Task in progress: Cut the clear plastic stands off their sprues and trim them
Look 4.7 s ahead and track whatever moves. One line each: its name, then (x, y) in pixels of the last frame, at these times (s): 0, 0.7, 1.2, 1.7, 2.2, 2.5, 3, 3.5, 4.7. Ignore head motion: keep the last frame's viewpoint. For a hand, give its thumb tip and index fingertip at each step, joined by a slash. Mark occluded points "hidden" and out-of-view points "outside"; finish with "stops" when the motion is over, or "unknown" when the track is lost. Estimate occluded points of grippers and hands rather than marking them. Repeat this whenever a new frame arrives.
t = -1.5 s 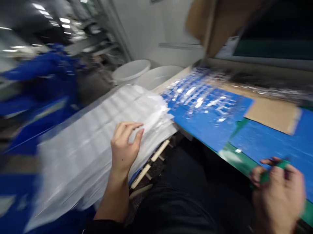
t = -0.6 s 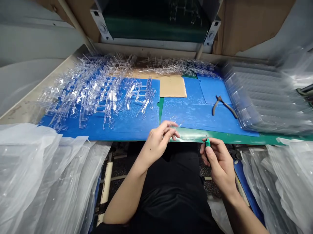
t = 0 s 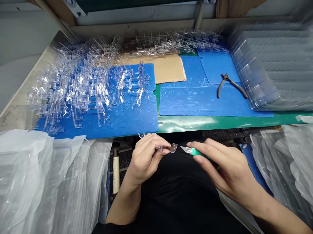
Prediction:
green craft knife: (197, 153) (196, 154) (200, 149) (202, 144) (200, 160) (201, 159) (199, 143) (206, 146) (198, 153)
clear plastic stand: (165, 148) (169, 148) (171, 150) (177, 155) (182, 160) (183, 160) (184, 160) (162, 137) (173, 146)
left hand: (166, 148)/(170, 148) (171, 149)/(173, 150) (174, 152)/(176, 153) (178, 160)/(181, 162) (179, 159)/(185, 167) (181, 160)/(185, 167) (180, 159)/(187, 166) (138, 127)/(144, 117) (176, 151)/(177, 148)
right hand: (196, 155)/(188, 145) (196, 158)/(189, 151) (200, 151)/(192, 145) (203, 149)/(194, 142) (205, 164)/(191, 155) (205, 165)/(192, 156) (200, 144)/(191, 140) (187, 148)/(187, 150) (200, 152)/(195, 147)

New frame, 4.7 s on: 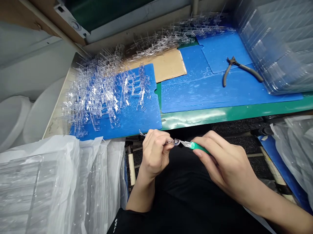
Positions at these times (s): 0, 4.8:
green craft knife: (196, 147) outside
right hand: (197, 146)/(193, 142) outside

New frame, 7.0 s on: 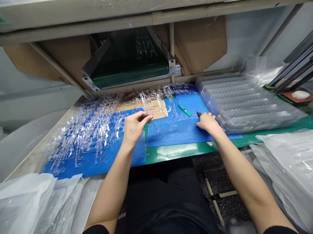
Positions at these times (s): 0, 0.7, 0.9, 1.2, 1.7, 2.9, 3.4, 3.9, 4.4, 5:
dark cutting pliers: (200, 115) (170, 161) (172, 161) (173, 161) (173, 161) (175, 157) (189, 175) (194, 182) (180, 163) (181, 162)
clear plastic stand: (149, 117) (151, 146) (154, 146) (157, 146) (159, 147) (168, 146) (165, 135) stops
clear plastic stand: (172, 104) (187, 136) (188, 138) (189, 138) (192, 141) (190, 143) (191, 143) (192, 136) (171, 147) (172, 148)
clear plastic sprue runner: (160, 112) (172, 141) (174, 142) (175, 143) (177, 144) (179, 142) (180, 141) (182, 142) (182, 142) (185, 146)
left hand: (152, 117)/(151, 120) (160, 143)/(158, 147) (163, 145)/(160, 148) (165, 145)/(162, 149) (166, 146)/(163, 150) (174, 142)/(167, 145) (170, 127)/(168, 127) (186, 138)/(187, 136) (173, 142)/(168, 147) (176, 145)/(169, 149)
right hand: (199, 121)/(202, 116) (167, 167)/(170, 172) (168, 167)/(171, 173) (169, 167)/(172, 172) (170, 167)/(172, 172) (170, 155)/(173, 166) (184, 176)/(186, 188) (189, 186)/(192, 197) (176, 167)/(182, 177) (177, 166)/(182, 176)

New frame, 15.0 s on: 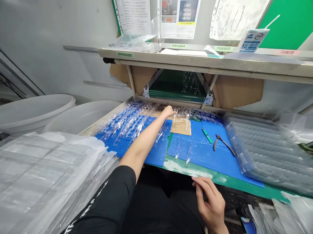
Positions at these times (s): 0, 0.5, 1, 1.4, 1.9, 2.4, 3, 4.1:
green craft knife: (207, 136) (207, 136) (207, 136) (207, 136) (207, 136) (201, 130) (188, 174) (190, 175)
clear plastic stand: (177, 151) (177, 151) (177, 151) (177, 151) (177, 152) (176, 147) (169, 169) (173, 172)
clear sprue with two stands: (181, 121) (184, 114) (157, 128) (155, 131) (159, 131) stops
left hand: (180, 113)/(176, 114) (183, 109)/(184, 112) (148, 126)/(147, 123) (146, 135)/(147, 132) (181, 145)/(177, 144) (178, 148)/(177, 145) (170, 169)/(175, 168) (174, 171)/(178, 171)
right hand: (199, 185)/(192, 180) (204, 194)/(199, 190) (191, 188)/(186, 184) (192, 190)/(186, 186) (214, 146)/(215, 144) (203, 127)/(202, 132) (189, 177)/(183, 170) (191, 178)/(186, 172)

